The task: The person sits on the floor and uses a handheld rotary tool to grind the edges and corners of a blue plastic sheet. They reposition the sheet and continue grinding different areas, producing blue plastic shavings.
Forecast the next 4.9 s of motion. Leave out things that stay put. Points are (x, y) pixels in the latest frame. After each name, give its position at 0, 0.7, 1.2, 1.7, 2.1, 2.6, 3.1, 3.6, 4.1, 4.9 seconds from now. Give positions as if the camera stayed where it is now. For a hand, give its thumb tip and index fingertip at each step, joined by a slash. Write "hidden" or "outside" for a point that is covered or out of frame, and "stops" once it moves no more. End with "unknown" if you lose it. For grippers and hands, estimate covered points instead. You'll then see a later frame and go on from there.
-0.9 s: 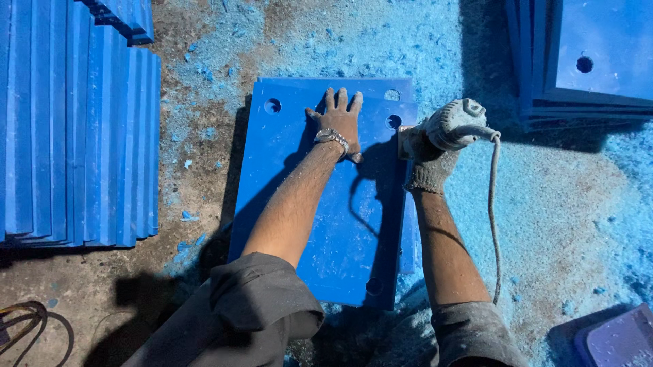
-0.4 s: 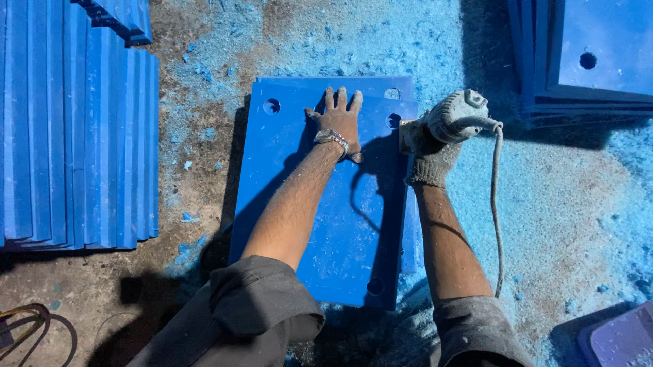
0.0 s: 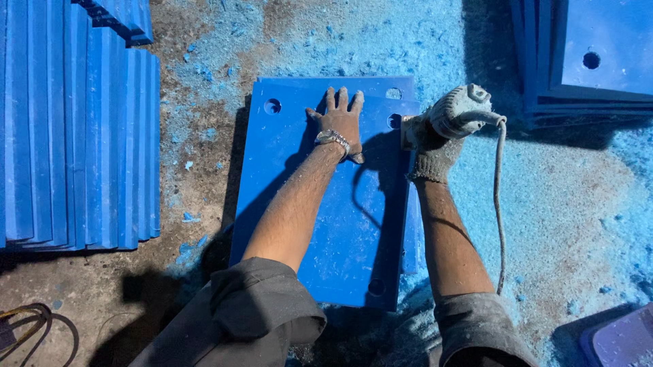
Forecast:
grey corded rotary tool: (449, 116) (451, 110) (451, 104) (452, 99) (452, 93) (453, 87) (450, 81) (452, 76) (451, 108) (496, 203)
left hand: (362, 160)/(360, 92) (361, 159)/(360, 93) (362, 159)/(361, 94) (363, 159)/(361, 94) (363, 162)/(360, 93) (363, 165)/(360, 94) (361, 166)/(358, 95) (363, 166)/(359, 96) (362, 159)/(359, 96) (389, 170)/(392, 129)
right hand: (420, 118)/(430, 119) (421, 114)/(439, 110) (423, 107)/(440, 106) (422, 100)/(435, 102) (422, 94)/(431, 96) (422, 92)/(440, 90) (420, 88)/(430, 86) (421, 85)/(431, 86) (422, 110)/(440, 106) (485, 207)/(497, 188)

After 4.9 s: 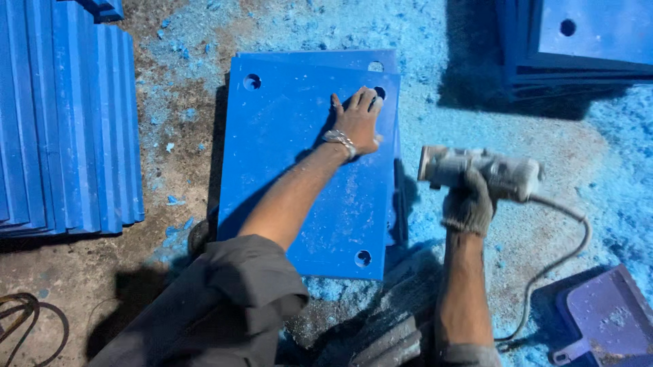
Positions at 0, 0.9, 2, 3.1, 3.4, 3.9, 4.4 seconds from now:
grey corded rotary tool: (480, 172) (512, 271) (449, 254) (433, 234) (436, 229) stops
blue plastic sheet with corner holes: (309, 165) (314, 166) (300, 152) (306, 150) (302, 152) stops
left hand: (377, 142)/(379, 99) (378, 253)/(417, 214) (372, 241)/(384, 224) (367, 236)/(397, 223) (387, 247)/(398, 222) (362, 229)/(385, 216) (361, 227)/(379, 220)
right hand: (469, 176)/(481, 158) (501, 270)/(520, 250) (432, 258)/(434, 254) (412, 237)/(424, 229) (417, 230)/(424, 225) (413, 234)/(423, 226) (407, 231)/(420, 224)

